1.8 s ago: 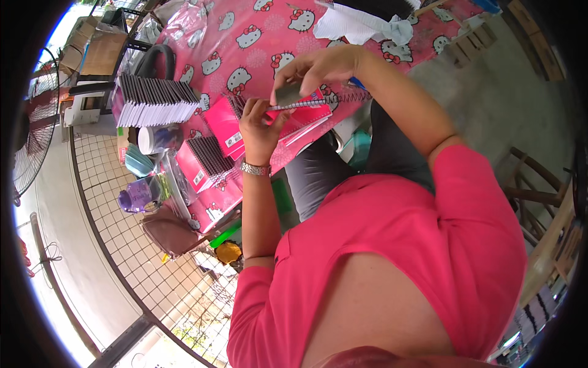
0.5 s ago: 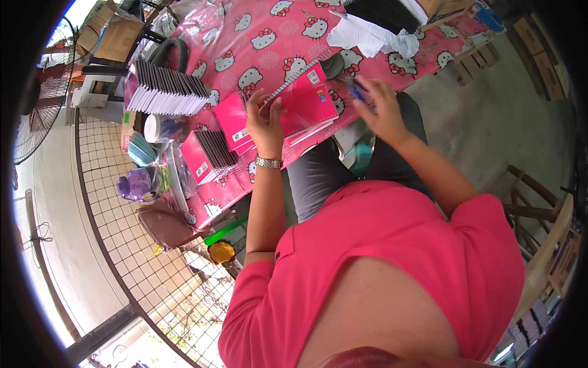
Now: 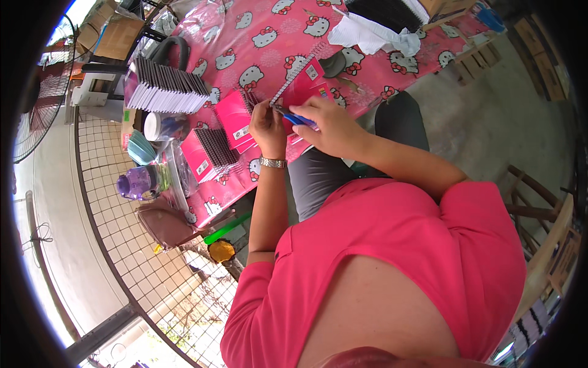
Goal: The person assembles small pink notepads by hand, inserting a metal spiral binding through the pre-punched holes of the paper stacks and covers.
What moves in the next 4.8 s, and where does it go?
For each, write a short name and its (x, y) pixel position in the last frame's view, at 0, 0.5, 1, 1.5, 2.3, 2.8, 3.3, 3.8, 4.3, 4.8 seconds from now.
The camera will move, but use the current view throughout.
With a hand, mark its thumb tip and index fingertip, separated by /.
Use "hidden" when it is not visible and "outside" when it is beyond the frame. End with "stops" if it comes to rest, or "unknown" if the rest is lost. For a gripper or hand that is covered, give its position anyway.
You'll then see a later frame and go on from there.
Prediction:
blue-handled pliers: (294, 118) (357, 88) (367, 94) stops
dark grey rubber pad: (333, 63) (333, 63) (333, 63) (333, 63) (333, 63) (333, 63) (322, 68) (326, 91) (327, 80) (309, 88)
small pink notepad: (300, 88) (224, 126) (231, 113) stops
small pink notepad: (312, 109) (312, 109) (312, 109) (312, 98) (304, 95) (303, 97) (298, 102) (299, 103) (307, 99) (305, 106)
black spiral coil: (296, 75) (228, 112) (217, 112) (249, 102) stops
black spiral coil: hidden hidden hidden hidden (337, 88) (340, 90) (344, 100) (343, 103) (336, 103) (319, 99)
left hand: (274, 105)/(272, 101) (193, 109)/(195, 105) (227, 133)/(216, 130) (316, 127)/(319, 118) (305, 97)/(303, 91) (311, 96)/(311, 89) (316, 105)/(313, 93) (311, 110)/(296, 101) (313, 109)/(300, 97) (290, 108)/(283, 98)
right hand: (298, 131)/(292, 106) (360, 97)/(358, 77) (368, 16)/(377, 11) outside (334, 89)/(321, 81) (336, 91)/(323, 83) (322, 75)/(320, 63) (334, 101)/(306, 100) (331, 98)/(310, 88) (315, 97)/(288, 92)

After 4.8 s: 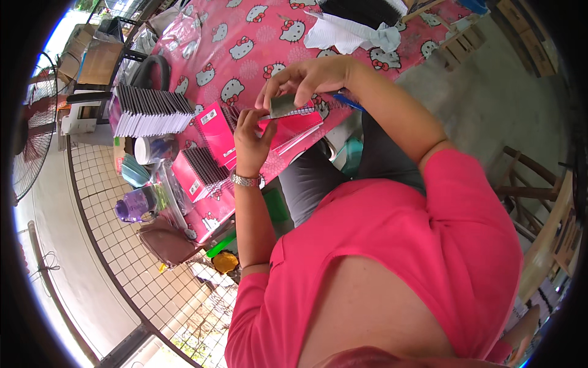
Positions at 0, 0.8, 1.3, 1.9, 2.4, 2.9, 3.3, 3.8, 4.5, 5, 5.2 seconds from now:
blue-handled pliers: (345, 99) (345, 99) (335, 116) (282, 134) (287, 143) (355, 80) stops
dark grey rubber pad: (285, 104) (309, 67) stops
small pink notepad: (285, 121) (288, 108) (287, 109) (282, 104) (289, 103) (212, 143) (215, 136) stops
small pink notepad: (299, 132) (299, 132) (299, 132) (299, 132) (299, 132) (299, 132) (289, 119) (289, 128) (285, 124) (300, 131) (325, 132)
black spiral coil: (299, 111) (278, 92) (274, 91) (275, 91) (274, 92) (247, 112) (227, 128) stops
black spiral coil: hidden hidden hidden hidden hidden hidden hidden (361, 6) (324, 100) hidden hidden
left hand: (273, 121)/(264, 112) (262, 109)/(258, 105) (260, 116)/(253, 109) (261, 112)/(254, 107) (261, 116)/(257, 108) (199, 122)/(190, 111) (304, 136)/(302, 123) (283, 126)/(289, 113) (293, 115)/(287, 109) (288, 117)/(282, 108) (299, 112)/(292, 103)
right hand: (294, 110)/(268, 107) (308, 79)/(302, 57) (345, 120)/(340, 93) (292, 148)/(280, 114) (280, 144)/(275, 127) (339, 57)/(338, 44) (357, 13)/(356, 12) outside (321, 104)/(311, 99) (310, 117)/(301, 108) (309, 110)/(299, 94)

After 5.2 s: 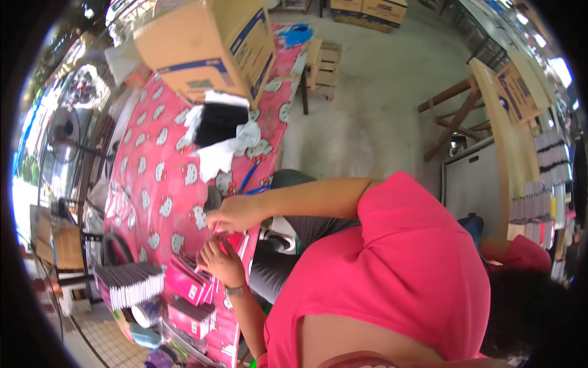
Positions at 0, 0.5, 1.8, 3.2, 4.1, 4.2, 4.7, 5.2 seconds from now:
blue-handled pliers: (250, 184) (250, 184) hidden (200, 264) (204, 232) (205, 223) stops
dark grey rubber pad: (213, 199) (211, 205) (216, 239) (199, 212) stops
small pink notepad: (219, 252) (215, 256) (216, 254) (213, 251) (176, 290) stops
small pink notepad: (235, 242) (235, 242) (235, 242) (235, 242) (235, 242) (235, 242) (222, 248) (213, 254)
black spiral coil: hidden hidden (218, 242) (199, 245) (170, 300) (174, 296) (182, 279) (182, 279)
left hand: (222, 239)/(215, 235) (220, 247)/(218, 244) (226, 249)/(210, 251) (205, 256)/(201, 254) (183, 300)/(176, 302) (188, 300)/(178, 302) (240, 256)/(235, 248) (224, 234)/(213, 240)
right hand: (225, 234)/(213, 227) (215, 228)/(201, 213) (217, 243)/(213, 248) (241, 236)/(228, 223) (241, 196)/(234, 187) (230, 183)/(224, 174) (209, 144)/(211, 131) (200, 132)/(202, 131)

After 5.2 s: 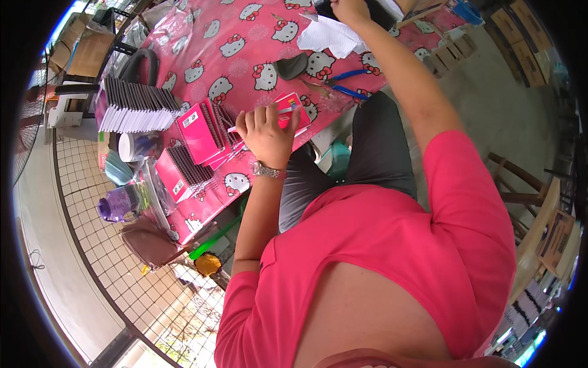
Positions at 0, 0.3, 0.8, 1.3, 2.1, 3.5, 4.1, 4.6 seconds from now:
dark grey rubber pad: (291, 66) (291, 66) (291, 66) (291, 66) (304, 91) (311, 64) (285, 77) (286, 109)
small pink notepad: (265, 120) (258, 124) (269, 121) (268, 121) (278, 114) (274, 119) (268, 122) (271, 123)
black spiral coil: (334, 6) (299, 56) (309, 104) (309, 109) (327, 107) (304, 110) (316, 108) (312, 118)
left hand: (293, 108)/(278, 106) (290, 110)/(276, 110) (286, 114)/(279, 101) (294, 118)/(288, 107) (290, 116)/(276, 108) (283, 117)/(272, 109) (278, 121)/(261, 114) (277, 124)/(263, 117)
right hand: (333, 1)/(335, 3) (299, 62)/(288, 61) (306, 105)/(294, 100) (295, 107)/(284, 90) (307, 106)/(285, 101) (289, 118)/(293, 109) (299, 84)/(286, 77) (298, 117)/(294, 111)

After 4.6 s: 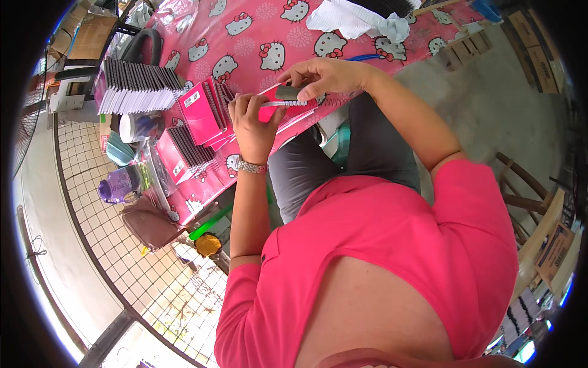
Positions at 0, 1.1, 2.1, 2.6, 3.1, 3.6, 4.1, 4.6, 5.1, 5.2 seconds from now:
blue-handled pliers: (360, 60) hidden (315, 101) (273, 110) (274, 113) (282, 111) (367, 61) stops
dark grey rubber pad: (289, 92) (261, 87) (309, 41) stops
small pink notepad: (273, 107) (277, 104) (276, 96) (277, 83) (276, 81) (264, 77) (205, 108) (201, 116) stops
small pink notepad: (296, 113) (296, 113) (296, 113) (296, 113) (296, 113) (296, 113) (296, 113) (286, 96) (262, 105) (266, 103)
black spiral coil: (317, 102) (279, 97) (271, 73) (271, 73) (267, 73) (266, 71) (240, 88) (215, 108) stops
black spiral coil: hidden hidden hidden hidden hidden hidden hidden outside (312, 67) (319, 77)
left hand: (281, 107)/(266, 99) (270, 102)/(253, 96) (253, 96)/(246, 90) (256, 101)/(250, 94) (258, 100)/(252, 96) (241, 101)/(236, 94) (226, 81)/(220, 70) (291, 115)/(296, 102) (296, 91)/(284, 91) (299, 89)/(286, 93)
right hand: (302, 100)/(299, 94) (276, 90)/(257, 88) (316, 109)/(310, 84) (277, 122)/(270, 102) (279, 124)/(272, 104) (283, 117)/(279, 109) outside outside (312, 67)/(303, 60) (313, 82)/(303, 75)

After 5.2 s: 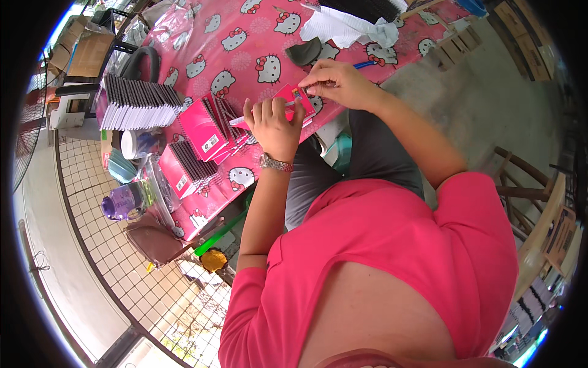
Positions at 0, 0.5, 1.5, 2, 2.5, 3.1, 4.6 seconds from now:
dark grey rubber pad: (303, 52) (303, 52) (303, 52) (303, 52) (294, 49) (308, 83) (289, 70)
black spiral coil: (314, 86) (313, 93) (313, 96) (314, 99) (309, 104) (305, 110) (299, 105)
left hand: (296, 100)/(284, 104) (299, 104)/(284, 106) (301, 105)/(285, 106) (296, 108)/(288, 99) (285, 114)/(284, 109) stops
right hand: (309, 91)/(299, 85) (311, 99)/(303, 92) (314, 100)/(300, 95) (310, 106)/(292, 87) (285, 73)/(284, 50) (298, 105)/(275, 98) (287, 89)/(277, 72)

